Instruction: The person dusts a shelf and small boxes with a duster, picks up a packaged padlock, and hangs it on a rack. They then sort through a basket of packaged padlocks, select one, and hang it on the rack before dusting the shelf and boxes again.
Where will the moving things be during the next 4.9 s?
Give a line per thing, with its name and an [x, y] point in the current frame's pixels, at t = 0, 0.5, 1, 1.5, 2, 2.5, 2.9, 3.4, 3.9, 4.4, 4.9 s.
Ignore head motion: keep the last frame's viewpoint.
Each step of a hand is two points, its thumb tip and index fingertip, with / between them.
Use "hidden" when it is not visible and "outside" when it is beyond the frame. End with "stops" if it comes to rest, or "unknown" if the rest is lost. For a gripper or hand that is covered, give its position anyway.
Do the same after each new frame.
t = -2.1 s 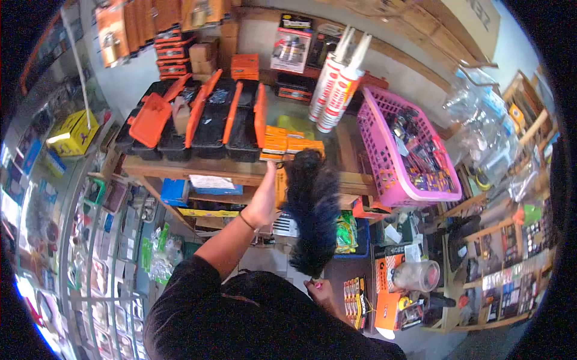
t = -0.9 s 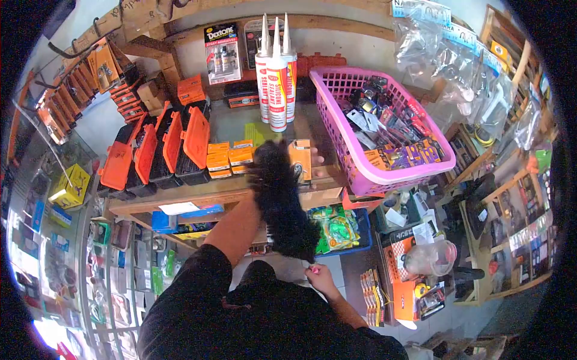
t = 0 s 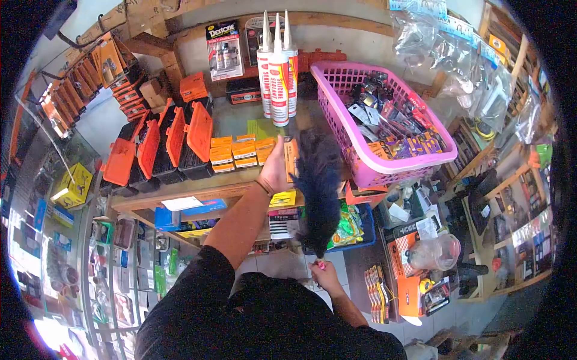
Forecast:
black feather duster with pink handle: [318, 196] [321, 193] [322, 194] [317, 194] [323, 191] [318, 190] [287, 201] [284, 198] [287, 201] [295, 196] [281, 200]
padlock in orange card packaging: [293, 159] [293, 157] [294, 159] [290, 161] [294, 158] [291, 160] [300, 156] [302, 154] [300, 153] [305, 153] [296, 155]

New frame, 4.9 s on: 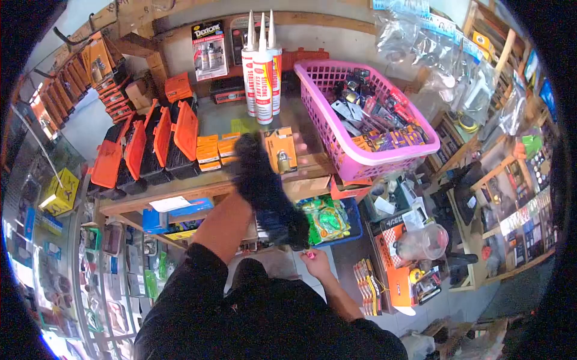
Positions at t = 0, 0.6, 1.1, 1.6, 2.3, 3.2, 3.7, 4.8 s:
black feather duster with pink handle: [268, 196] [305, 185] [298, 188] [292, 188] [273, 195] [294, 189] [290, 191] [266, 194]
padlock in orange card packaging: [281, 150] [274, 153] [273, 154] [269, 154] [280, 151] [269, 154] hidden [284, 153]

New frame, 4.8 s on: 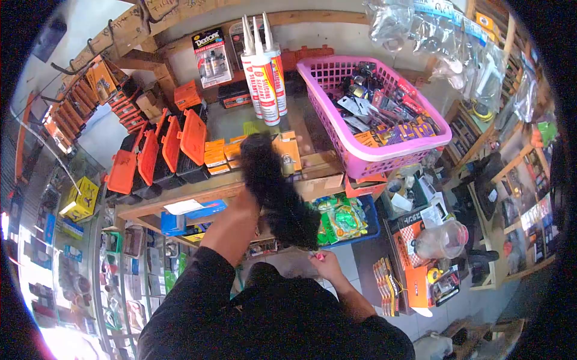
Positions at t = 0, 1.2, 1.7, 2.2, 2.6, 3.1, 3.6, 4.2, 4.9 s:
black feather duster with pink handle: [277, 194] [315, 191] [305, 187] [302, 189] [316, 191] [327, 192] [326, 193] [306, 193] [315, 191]
padlock in orange card packaging: [288, 153] hidden hidden hidden hidden hidden [287, 159] [300, 147] [295, 149]
left hand: [267, 140]/[298, 138] [281, 146]/[297, 148] [263, 136]/[292, 134] [263, 137]/[293, 133] [280, 136]/[307, 140] [269, 131]/[287, 134] [280, 131]/[310, 137] [280, 133]/[302, 138] [283, 131]/[308, 134]
right hand: [310, 256]/[315, 260] [320, 266]/[327, 274] [315, 260]/[321, 268] [313, 260]/[319, 268] [314, 266]/[317, 272] [319, 266]/[320, 271] [316, 269]/[318, 274] [309, 269]/[311, 276] [309, 267]/[313, 274]

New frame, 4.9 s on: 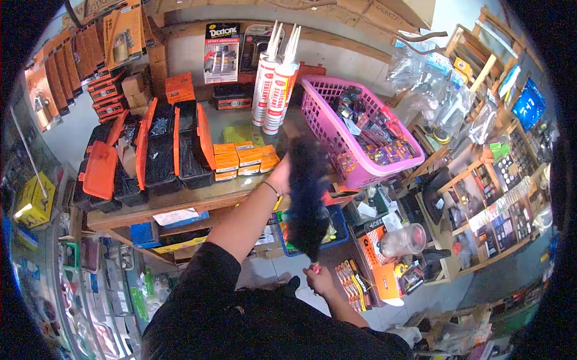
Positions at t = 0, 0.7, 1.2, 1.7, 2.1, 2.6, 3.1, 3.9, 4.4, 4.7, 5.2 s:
black feather duster with pink handle: [307, 200] [321, 199] [320, 196] [318, 197] [299, 196] [294, 198] [295, 197] [321, 193] [319, 195] stops
left hand: [298, 143]/[320, 148] [297, 142]/[317, 145] [293, 140]/[316, 147] [292, 140]/[320, 149] [292, 142]/[314, 147] [286, 140]/[317, 147] [289, 141]/[318, 147] [292, 142]/[318, 149] [294, 144]/[314, 148] [291, 140]/[320, 148] [288, 142]/[316, 148]

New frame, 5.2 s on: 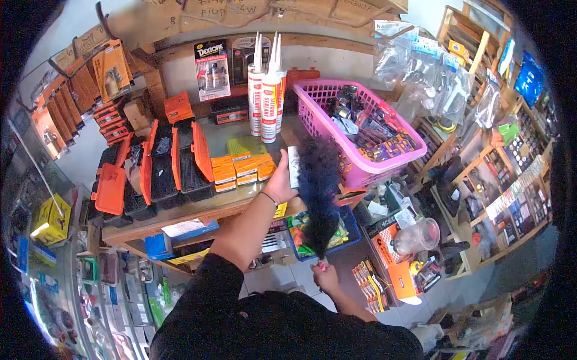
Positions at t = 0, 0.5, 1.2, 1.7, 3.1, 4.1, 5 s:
black feather duster with pink handle: [319, 198] [315, 197] [290, 205] [288, 205] [309, 195] [295, 197] [305, 197]
padlock in orange card packaging: [295, 167] [293, 166] [306, 163] [306, 162] [291, 164] [309, 166] [287, 169]

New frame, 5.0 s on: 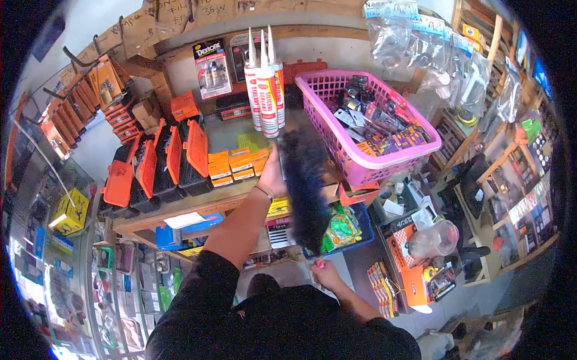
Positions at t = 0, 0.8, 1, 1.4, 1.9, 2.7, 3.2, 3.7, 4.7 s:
black feather duster with pink handle: [307, 193] [302, 214] [310, 211] [318, 205] [331, 183] [303, 149] [296, 146] stops
padlock in orange card packaging: [282, 164] [299, 154] [303, 152] [302, 161] [301, 173] [234, 278] [211, 259] [151, 237] [34, 130]
left hand: [281, 142]/[304, 140] [284, 151]/[280, 139] [289, 154]/[305, 151] [292, 156]/[301, 151] [300, 163]/[302, 156] [224, 273]/[227, 267] [205, 254]/[203, 246] [148, 234]/[143, 218] [52, 174]/[25, 138]
right hand: [311, 262]/[315, 270] [317, 281]/[324, 288] [321, 277]/[327, 285] [318, 273]/[324, 280] [336, 256]/[339, 258] [320, 184]/[312, 191] [338, 232]/[333, 237] [166, 251]/[154, 220] [66, 148]/[24, 112]

